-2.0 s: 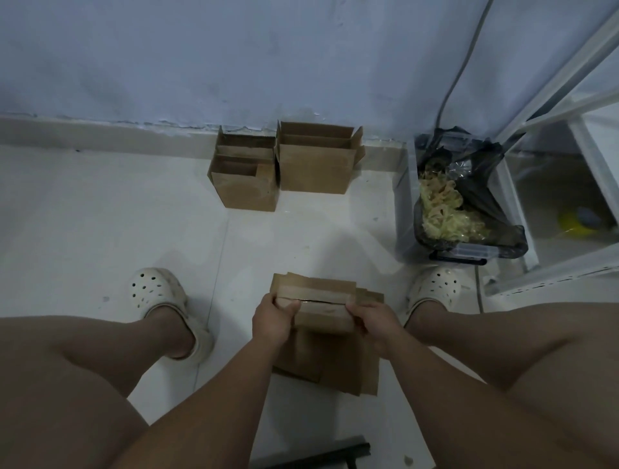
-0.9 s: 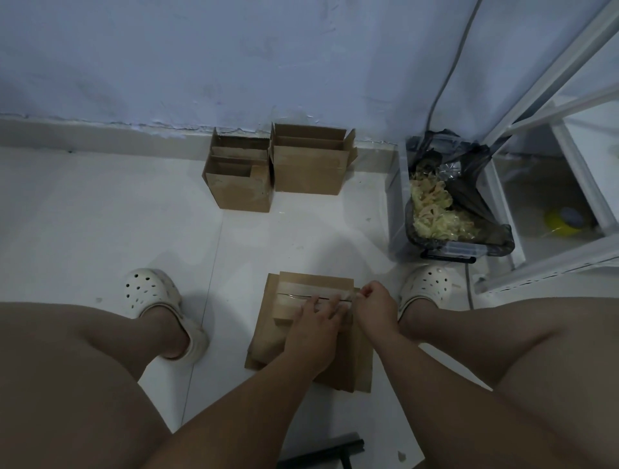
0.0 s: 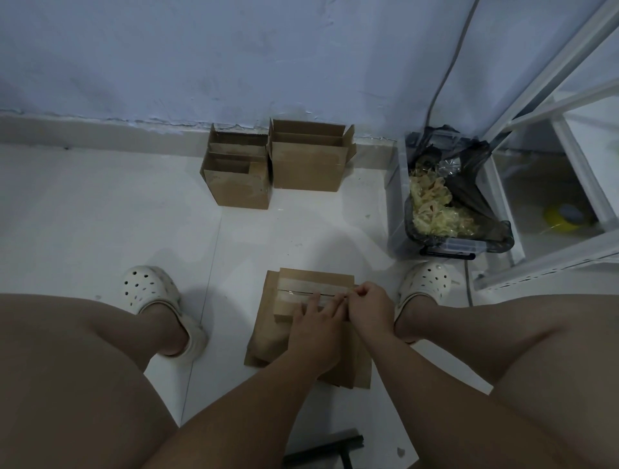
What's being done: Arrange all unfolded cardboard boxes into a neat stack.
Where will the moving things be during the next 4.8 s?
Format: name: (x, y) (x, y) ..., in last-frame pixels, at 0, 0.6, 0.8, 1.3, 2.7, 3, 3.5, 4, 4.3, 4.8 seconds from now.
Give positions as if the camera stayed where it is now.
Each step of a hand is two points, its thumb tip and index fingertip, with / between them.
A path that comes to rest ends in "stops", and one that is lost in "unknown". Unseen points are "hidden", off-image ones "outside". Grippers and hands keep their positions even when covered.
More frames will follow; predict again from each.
small brown cardboard box: (313, 296) (311, 297) (311, 300) (316, 297) (328, 286) (349, 289) (338, 306) (322, 318) (321, 317) (325, 310)
strip of clear packing tape: (315, 290) (313, 289) (320, 294) (304, 280) (290, 266) (301, 281) (284, 305) (269, 316) (286, 292) (302, 272)
left hand: (335, 332)/(346, 292) (328, 293)/(328, 278) (324, 290)/(330, 288) (309, 279)/(317, 279) (291, 268)/(279, 271) (307, 283)/(296, 286) (287, 317)/(286, 298) (272, 320)/(272, 315) (290, 295)/(300, 280) (313, 279)/(304, 262)
right hand: (355, 291)/(349, 293) (340, 297)/(329, 291) (357, 298)/(351, 279) (340, 312)/(340, 282) (346, 314)/(352, 287) (327, 307)/(327, 258) (324, 328)/(324, 276) (332, 337)/(318, 286) (326, 337)/(315, 286) (302, 312)/(328, 275)

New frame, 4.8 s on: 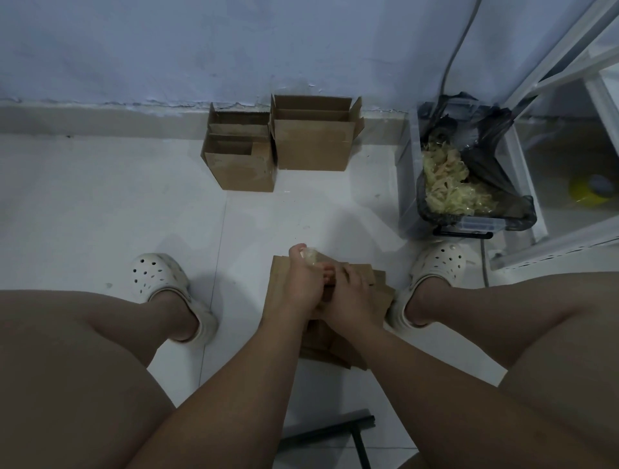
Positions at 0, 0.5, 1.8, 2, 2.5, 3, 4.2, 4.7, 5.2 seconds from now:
small brown cardboard box: (334, 295) (334, 292) (329, 290) (329, 290) (330, 289) (341, 254) (360, 226) (348, 212) (334, 206)
strip of clear packing tape: (309, 256) (322, 263) hidden hidden hidden hidden hidden hidden hidden
left hand: (320, 263)/(310, 246) (333, 252)/(334, 246) (332, 305)/(336, 283) (331, 306)/(334, 287) (333, 300)/(334, 287) (341, 260)/(343, 251) (356, 227)/(346, 216) (327, 205)/(322, 195) (304, 193)/(300, 186)
right hand: (310, 297)/(336, 259) (322, 274)/(318, 248) (342, 281)/(350, 274) (355, 248)/(344, 277) (359, 263)/(363, 235) (398, 183)/(392, 191) (468, 170)/(477, 162) (390, 188)/(378, 206) (377, 191)/(380, 196)

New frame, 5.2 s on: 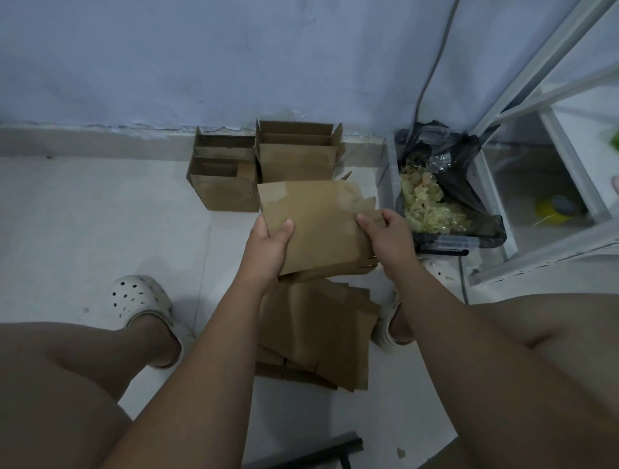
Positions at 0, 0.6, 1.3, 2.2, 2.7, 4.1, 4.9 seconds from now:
small brown cardboard box: (317, 227) (320, 209) (335, 229) (313, 248) (311, 262) (309, 322) (308, 325)
left hand: (288, 216)/(284, 208) (283, 206)/(276, 193) (321, 247)/(320, 235) (267, 258)/(269, 263) (261, 256)/(251, 260) (278, 332)/(275, 299) (288, 276)/(287, 267)
right hand: (357, 213)/(360, 217) (390, 191)/(378, 204) (353, 223)/(371, 240) (337, 272)/(331, 261) (361, 290)/(355, 274) (333, 338)/(320, 303) (299, 269)/(297, 270)

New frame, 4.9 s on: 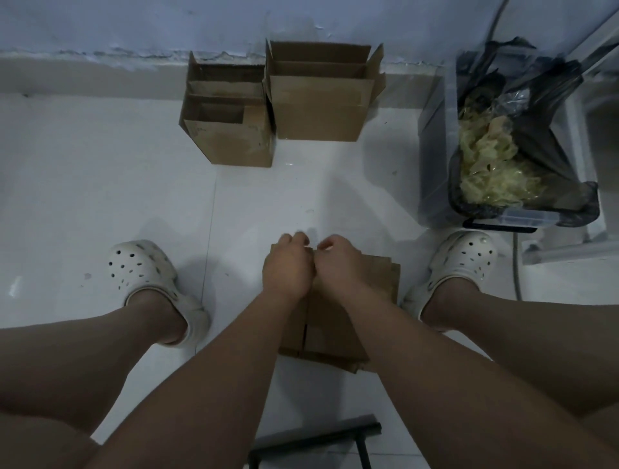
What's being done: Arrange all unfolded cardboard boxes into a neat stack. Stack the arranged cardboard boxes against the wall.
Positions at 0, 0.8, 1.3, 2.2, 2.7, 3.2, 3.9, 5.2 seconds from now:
small brown cardboard box: (327, 302) (327, 320) stops
small taped cardboard box: (229, 131) (226, 135) (278, 124) (352, 271) (337, 285) (329, 288) (335, 286) (334, 283)
left hand: (306, 252)/(304, 240) (251, 161)/(240, 140) (247, 129)/(265, 159) (288, 260)/(297, 265) (304, 268)/(296, 274) (328, 288)/(315, 251) (342, 305)/(343, 260) (342, 303)/(342, 258)
right hand: (319, 246)/(316, 246) (303, 203)/(296, 206) (343, 180)/(346, 189) (385, 268)/(399, 245) (359, 279)/(376, 260) (355, 277)/(356, 279) (358, 288)/(359, 291) (372, 295)/(367, 295)

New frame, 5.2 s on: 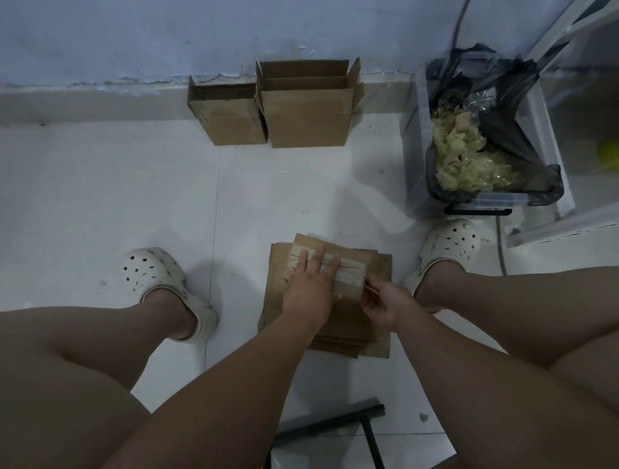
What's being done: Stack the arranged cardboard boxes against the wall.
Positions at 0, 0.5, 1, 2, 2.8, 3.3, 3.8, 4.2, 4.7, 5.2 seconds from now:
right hand: (365, 280)/(360, 280) (359, 282)/(356, 283) (359, 283)/(357, 288) (350, 262)/(355, 265) (372, 268)/(358, 273) (360, 277)/(354, 282) (364, 268)/(349, 266) (361, 270)/(357, 272) (374, 262)/(360, 272) (349, 254)/(358, 266)

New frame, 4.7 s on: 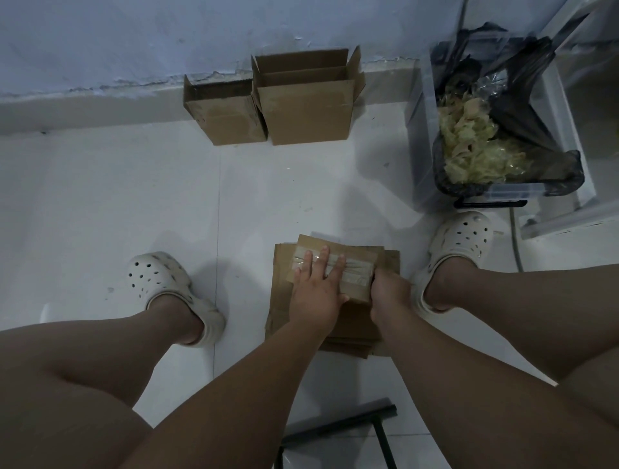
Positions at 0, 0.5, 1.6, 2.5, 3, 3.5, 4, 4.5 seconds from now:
small taped cardboard box: (332, 269) (332, 267) (334, 273) (320, 285) (317, 291) (321, 292) (319, 291) (317, 289)
left hand: (347, 288)/(340, 247) (347, 286)/(341, 246) (311, 263)/(307, 265) (286, 270)/(284, 277) (280, 298)/(280, 298) (278, 291)/(282, 295) (279, 286)/(265, 274) (289, 269)/(289, 271)
right hand: (380, 261)/(366, 272) (354, 254)/(364, 265) (358, 264)/(363, 265) (332, 304)/(344, 259) (331, 309)/(340, 265) (331, 314)/(337, 268) (331, 311)/(339, 267) (329, 310)/(339, 258)

